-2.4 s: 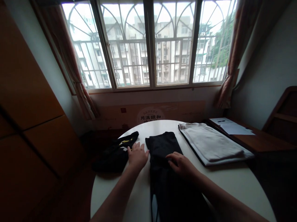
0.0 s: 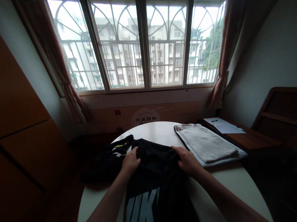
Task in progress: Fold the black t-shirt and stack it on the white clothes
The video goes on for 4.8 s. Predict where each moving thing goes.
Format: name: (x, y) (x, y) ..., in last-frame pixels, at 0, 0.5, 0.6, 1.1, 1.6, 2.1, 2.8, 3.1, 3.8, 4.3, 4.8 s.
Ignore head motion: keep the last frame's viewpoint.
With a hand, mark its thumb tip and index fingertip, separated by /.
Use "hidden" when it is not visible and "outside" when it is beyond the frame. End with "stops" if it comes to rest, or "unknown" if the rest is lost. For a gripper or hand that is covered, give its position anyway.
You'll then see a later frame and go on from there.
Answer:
black Nike t-shirt: (158, 185) (152, 182) (151, 185) (157, 188) (161, 184) (169, 188) (169, 192) (169, 192) (169, 189) (169, 187) (164, 177)
right hand: (180, 161)/(170, 148) (184, 142)/(185, 136) (183, 143)/(186, 135) (172, 168)/(166, 152) (202, 141)/(201, 132) (211, 140)/(211, 132) (216, 143)/(208, 137) (220, 140)/(212, 132) (176, 146)/(167, 143) (174, 146)/(171, 146) (175, 134)/(172, 133)

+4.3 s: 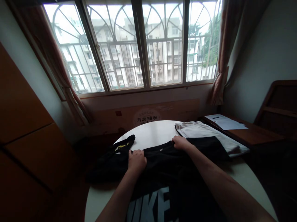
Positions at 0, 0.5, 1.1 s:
black Nike t-shirt: (172, 185) (167, 175) (162, 164)
left hand: (143, 157)/(144, 155) (144, 135)/(144, 134) (148, 131)/(148, 126)
right hand: (176, 145)/(172, 144) (176, 132)/(173, 132) (169, 127)/(166, 122)

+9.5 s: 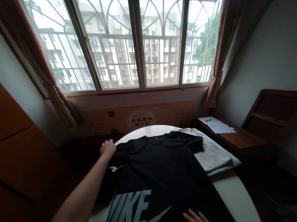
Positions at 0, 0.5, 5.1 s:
left hand: (115, 144)/(114, 143) (144, 167)/(143, 157) unknown

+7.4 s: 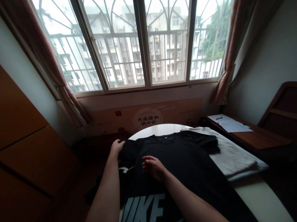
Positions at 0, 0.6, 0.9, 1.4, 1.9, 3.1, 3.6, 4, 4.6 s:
left hand: (125, 142)/(124, 142) (130, 145)/(128, 134) (138, 149)/(143, 137) (133, 159)/(136, 155) (136, 164)/(138, 162) (138, 164)/(141, 162) (135, 168)/(135, 163) (134, 166)/(138, 163) (143, 164)/(145, 162)
right hand: (145, 161)/(143, 159) (144, 161)/(143, 159) (151, 153)/(148, 152) (155, 150)/(150, 149) (156, 151)/(158, 145) (144, 143)/(145, 143) (141, 138)/(144, 141) (140, 140)/(141, 141) (142, 142)/(139, 142)

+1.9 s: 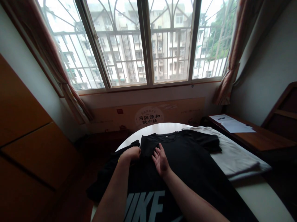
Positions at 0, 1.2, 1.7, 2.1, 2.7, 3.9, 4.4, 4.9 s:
left hand: (136, 161)/(139, 159) (139, 161)/(141, 159) (136, 164)/(136, 160) (135, 162)/(139, 160) (144, 161)/(146, 159) (156, 151)/(152, 143) (157, 149)/(152, 141) (203, 175)/(198, 159)
right hand: (157, 148)/(158, 143) (145, 140)/(146, 141) (142, 136)/(145, 139) (141, 138)/(142, 139) (143, 140)/(140, 140) (191, 128)/(188, 125) (214, 136)/(219, 137) unknown

